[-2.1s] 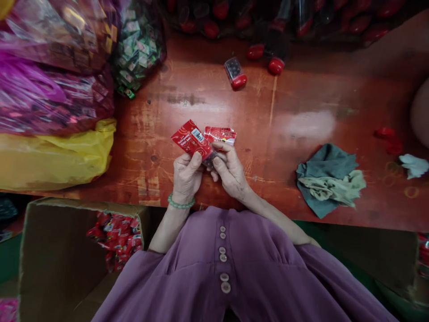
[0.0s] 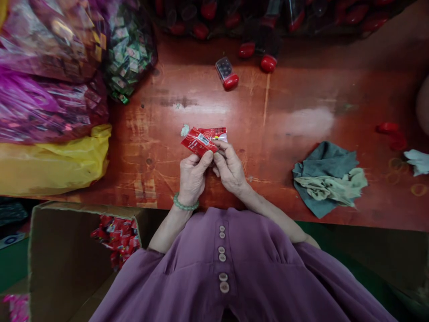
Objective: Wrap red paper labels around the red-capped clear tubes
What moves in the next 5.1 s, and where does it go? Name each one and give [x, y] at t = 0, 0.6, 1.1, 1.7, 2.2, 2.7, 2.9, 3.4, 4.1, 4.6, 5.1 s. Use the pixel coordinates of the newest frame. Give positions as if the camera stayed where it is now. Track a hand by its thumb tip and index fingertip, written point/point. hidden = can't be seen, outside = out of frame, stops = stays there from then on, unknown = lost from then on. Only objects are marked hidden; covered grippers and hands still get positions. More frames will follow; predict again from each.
red-capped clear tube: [210, 149] [205, 159] [206, 175] [185, 202] [199, 211] [196, 215] [196, 217] [197, 211] [199, 204] [125, 241] hidden
red printed label sleeve: [200, 143] [192, 152] [208, 178] [187, 205] [201, 216] [197, 219] [198, 220] [198, 214] [201, 207] [126, 245] hidden
left hand: [213, 151]/[214, 153] [199, 157]/[203, 160] [213, 184]/[215, 177] [198, 212]/[198, 203] [205, 215]/[209, 214] [203, 217]/[204, 220] [201, 216]/[204, 220] [203, 213]/[202, 216] [205, 208]/[207, 207] [129, 247]/[137, 242] [175, 204]/[178, 186]
right hand: [214, 153]/[209, 143] [208, 169]/[206, 153] [209, 190]/[208, 172] [191, 218]/[177, 191] [193, 209]/[186, 201] [192, 206]/[187, 204] [192, 207]/[189, 206] [193, 208]/[191, 209] [195, 194]/[197, 196] [168, 196]/[180, 195] [315, 180]/[321, 166]

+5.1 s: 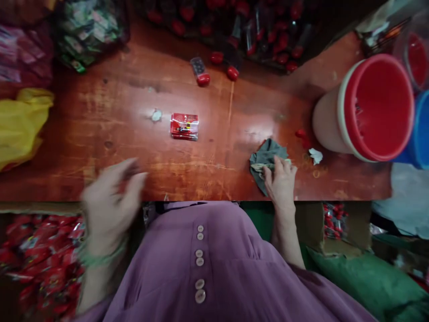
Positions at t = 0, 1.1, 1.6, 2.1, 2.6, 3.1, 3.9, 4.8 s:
red-capped clear tube: [233, 68] [233, 68] [232, 82] [223, 114] [211, 125] [200, 120] [212, 154] [212, 157]
red printed label sleeve: hidden hidden hidden hidden [189, 127] [188, 124] [188, 143] [202, 156]
left hand: [145, 182]/[148, 165] [200, 135]/[201, 117] [186, 129]/[190, 127] [187, 128]/[190, 130] [194, 133]/[185, 135] [184, 126]/[184, 133] [188, 150]/[195, 150] [198, 161]/[207, 154]
right hand: [264, 165]/[267, 156] [247, 104]/[244, 107] [233, 79]/[229, 80] [217, 117]/[214, 108] [209, 122]/[204, 117] [197, 120]/[194, 114] [205, 145]/[197, 143] [203, 146]/[198, 151]

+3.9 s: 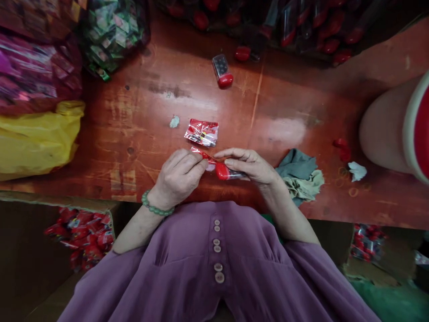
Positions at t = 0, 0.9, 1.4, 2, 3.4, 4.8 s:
red-capped clear tube: [229, 173] [228, 172] [210, 160] [211, 160] [203, 153] [192, 151]
red printed label sleeve: [204, 158] [219, 170] [194, 154] [188, 149] [188, 143] [174, 141]
left hand: [204, 165]/[212, 165] [214, 174]/[224, 169] [204, 161]/[206, 159] [201, 156]/[200, 151] [178, 142]/[181, 135] [182, 143]/[187, 142]
right hand: [223, 163]/[214, 158] [219, 161]/[214, 163] [208, 165]/[202, 151] [208, 166]/[201, 151] [204, 162]/[203, 150] [199, 159]/[193, 146]

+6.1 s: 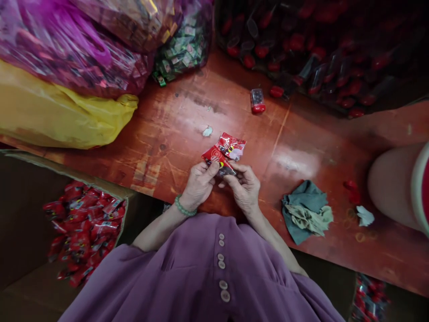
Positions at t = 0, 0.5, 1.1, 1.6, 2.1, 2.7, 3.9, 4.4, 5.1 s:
red printed label sleeve: [217, 159] [218, 169] hidden hidden hidden hidden hidden hidden hidden
red-capped clear tube: [257, 101] [257, 101] [257, 101] [257, 101] [257, 101] [257, 101] [273, 170] [267, 184] [259, 186]
red printed label sleeve: hidden hidden hidden hidden hidden hidden [236, 148] [242, 160] [240, 170]
left hand: [220, 162]/[224, 169] [226, 176]/[229, 181] unknown
right hand: [224, 177]/[229, 167] [222, 184]/[233, 179] [240, 194]/[238, 185] [301, 215]/[302, 204] [310, 211]/[307, 218] [288, 140]/[281, 140] [280, 158]/[270, 158] [267, 171]/[256, 159] [256, 174]/[243, 164]

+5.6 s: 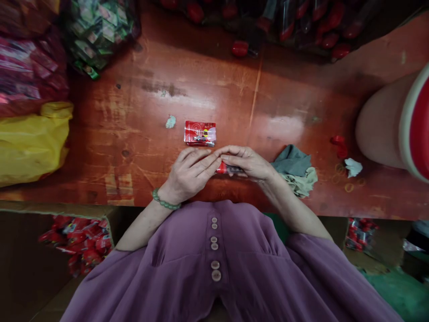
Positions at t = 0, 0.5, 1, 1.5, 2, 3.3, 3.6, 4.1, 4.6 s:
red-capped clear tube: [229, 169] [219, 160] [204, 164] [201, 161] [197, 159] [190, 157] [187, 158] [170, 178] hidden
red printed label sleeve: [217, 166] [204, 148] [178, 151] [173, 149] [170, 145] [168, 147] [177, 155] [172, 181] hidden
left hand: [211, 169]/[224, 165] [205, 169]/[192, 140] [190, 157]/[191, 156] [181, 156]/[185, 155] [182, 151]/[188, 149] [177, 154]/[185, 151] [185, 162]/[191, 166] [174, 188]/[180, 179] [78, 224]/[22, 211]
right hand: [220, 157]/[214, 157] [219, 151]/[213, 145] [206, 169]/[199, 157] [201, 169]/[194, 155] [199, 166]/[193, 152] [188, 165]/[194, 153] [187, 171]/[196, 161] [179, 194]/[190, 183] [207, 147]/[201, 135]

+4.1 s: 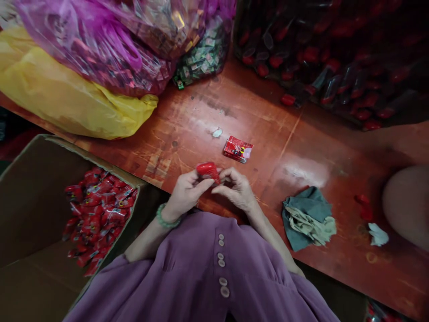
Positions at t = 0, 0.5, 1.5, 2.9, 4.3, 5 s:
red-capped clear tube: [292, 100] [292, 100] [290, 98] [275, 175] [262, 183] [256, 169]
red printed label sleeve: hidden hidden [238, 142] [243, 149] [243, 167] [244, 158]
stack of red labels: [238, 149] [238, 149] [239, 146] [246, 144] [251, 142] [251, 142]
left hand: [213, 180]/[217, 177] [127, 181]/[112, 153] [236, 151]/[241, 150] [239, 155]/[239, 159] [241, 178]/[251, 179] [247, 173]/[242, 152]
right hand: [213, 188]/[221, 184] [241, 161]/[239, 150] [289, 103]/[281, 94] [276, 170]/[267, 162] [257, 177]/[248, 174] [259, 165]/[251, 160]

